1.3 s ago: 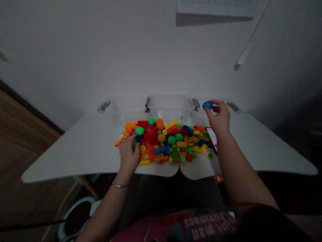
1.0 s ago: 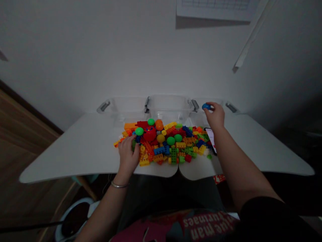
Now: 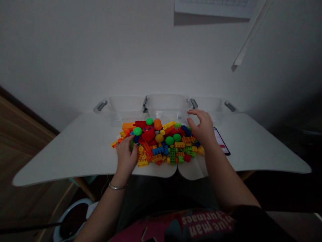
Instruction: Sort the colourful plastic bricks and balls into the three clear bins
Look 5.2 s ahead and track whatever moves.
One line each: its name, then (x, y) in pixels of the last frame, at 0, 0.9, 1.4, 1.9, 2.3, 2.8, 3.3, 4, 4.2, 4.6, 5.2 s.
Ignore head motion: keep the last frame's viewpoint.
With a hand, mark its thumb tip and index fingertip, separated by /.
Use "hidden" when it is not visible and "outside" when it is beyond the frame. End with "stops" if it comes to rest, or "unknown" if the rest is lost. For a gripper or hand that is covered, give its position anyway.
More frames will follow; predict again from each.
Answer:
green plastic ball: (170, 141) (169, 137) (203, 108) (200, 108) (191, 117) stops
green plastic ball: (177, 137) (177, 137) (177, 137) (177, 137) (177, 137) (177, 137) (173, 139) (175, 135) (179, 128) (205, 102) (196, 119)
right hand: (189, 118)/(187, 114) (169, 142)/(166, 135) (201, 110)/(206, 103) (201, 109)/(199, 106) (201, 110)/(198, 109) (185, 120)/(183, 117) (173, 137)/(175, 131) (173, 136)/(177, 131) (177, 130)/(180, 125) (206, 104)/(212, 98) (201, 109)/(200, 108)

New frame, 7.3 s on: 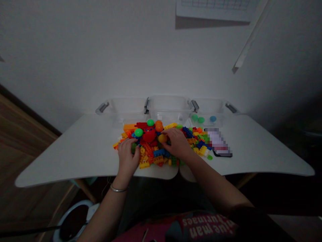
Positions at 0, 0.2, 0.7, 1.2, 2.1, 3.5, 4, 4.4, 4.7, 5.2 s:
yellow plastic ball: (163, 138) (163, 137) (183, 120) (208, 108) (196, 122) stops
orange plastic ball: (159, 128) (159, 128) (159, 128) (159, 128) (159, 128) (164, 125) (203, 107) (207, 108) (196, 122) (196, 122)
right hand: (164, 142)/(161, 134) (166, 142)/(163, 133) (182, 123)/(187, 116) (207, 110)/(211, 103) (204, 112)/(206, 105) (164, 128)/(161, 123) (201, 112)/(205, 104) (207, 112)/(207, 104) (207, 112)/(209, 104) (184, 117)/(184, 107)

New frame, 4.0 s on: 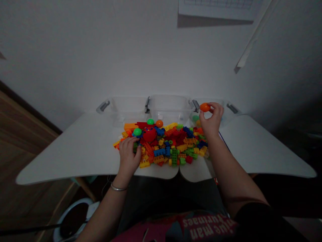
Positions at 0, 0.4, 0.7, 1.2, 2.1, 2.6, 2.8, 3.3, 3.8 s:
orange plastic ball: (205, 107) (209, 108) (197, 121) stops
orange plastic ball: (159, 124) (159, 124) (159, 124) (159, 124) (158, 121) (159, 121) (174, 113) (212, 105) (206, 119)
right hand: (202, 112)/(206, 104) (208, 112)/(209, 104) (208, 112)/(210, 104) (185, 117)/(185, 107) (155, 125)/(154, 124) (159, 122)/(157, 118) (173, 117)/(173, 110) (209, 107)/(213, 102) (206, 111)/(208, 107)

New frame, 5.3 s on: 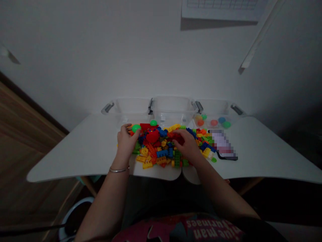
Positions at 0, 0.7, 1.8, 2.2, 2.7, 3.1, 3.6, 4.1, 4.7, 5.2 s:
green plastic ball: hidden (167, 139) (211, 123) stops
green plastic ball: (153, 123) (153, 123) (153, 123) (153, 123) (151, 121) (166, 124) (171, 127) (209, 104) hidden hidden
red flat car base brick: (146, 126) (146, 126) (146, 126) (146, 126) (144, 124) (157, 124) (160, 128) (149, 124) (145, 125) (152, 126)
small green round piece: hidden hidden hidden hidden hidden hidden (165, 130) (154, 124) (151, 124) (158, 125)
right hand: (174, 140)/(172, 133) (167, 143)/(165, 134) (211, 113)/(210, 109) (197, 118)/(195, 112) (175, 130)/(172, 124) (171, 129)/(170, 121) (170, 130)/(171, 124) (205, 108)/(209, 101) (209, 113)/(207, 110) (197, 116)/(196, 111)

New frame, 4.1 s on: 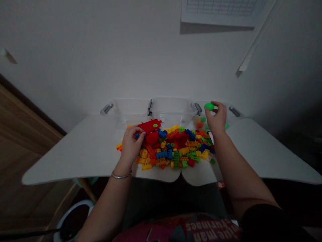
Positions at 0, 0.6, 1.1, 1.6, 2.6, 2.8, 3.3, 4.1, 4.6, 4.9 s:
green plastic ball: (209, 106) hidden hidden (207, 122) stops
red flat car base brick: (150, 126) (146, 126) (153, 127) (171, 134) (158, 127) (149, 122) (134, 106) (140, 120) stops
small green round piece: (155, 126) (152, 126) (159, 126) (164, 130) (175, 136) hidden hidden hidden hidden hidden
left hand: (144, 133)/(143, 133) (141, 133)/(140, 132) (149, 133)/(141, 123) (167, 141)/(170, 132) (153, 136)/(147, 127) (147, 131)/(138, 124) (124, 111)/(125, 113) (137, 111)/(136, 111) (144, 117)/(144, 112) (158, 139)/(156, 128)
right hand: (206, 110)/(209, 103) (208, 115)/(206, 112) (197, 118)/(196, 113) (179, 128)/(173, 130) (176, 138)/(173, 133) (177, 140)/(171, 139) (177, 142)/(172, 140) (186, 146)/(181, 144) stops

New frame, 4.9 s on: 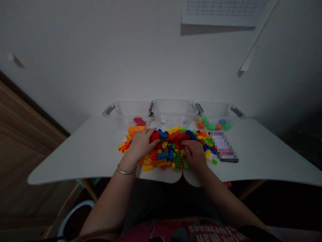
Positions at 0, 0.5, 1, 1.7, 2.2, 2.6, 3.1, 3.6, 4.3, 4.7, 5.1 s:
large red round toy: (154, 137) (154, 137) (148, 128) (175, 128) (187, 122) (209, 107) (203, 121) (207, 123) stops
long yellow brick: (175, 130) (175, 130) (175, 130) (175, 130) (175, 130) (175, 130) (175, 130) (175, 130) (175, 130) (174, 130) (180, 124)
left hand: (158, 140)/(156, 129) (157, 141)/(155, 131) (147, 123)/(146, 121) (156, 130)/(156, 127) (154, 138)/(151, 130) (156, 139)/(153, 132) stops
right hand: (186, 147)/(181, 145) (186, 147)/(180, 145) (185, 146)/(180, 142) (168, 134)/(171, 120) (194, 113)/(183, 118) (205, 103)/(209, 99) (206, 112)/(208, 116) (211, 108)/(209, 104) (173, 133)/(169, 128) (175, 132)/(172, 127) (182, 124)/(183, 122)

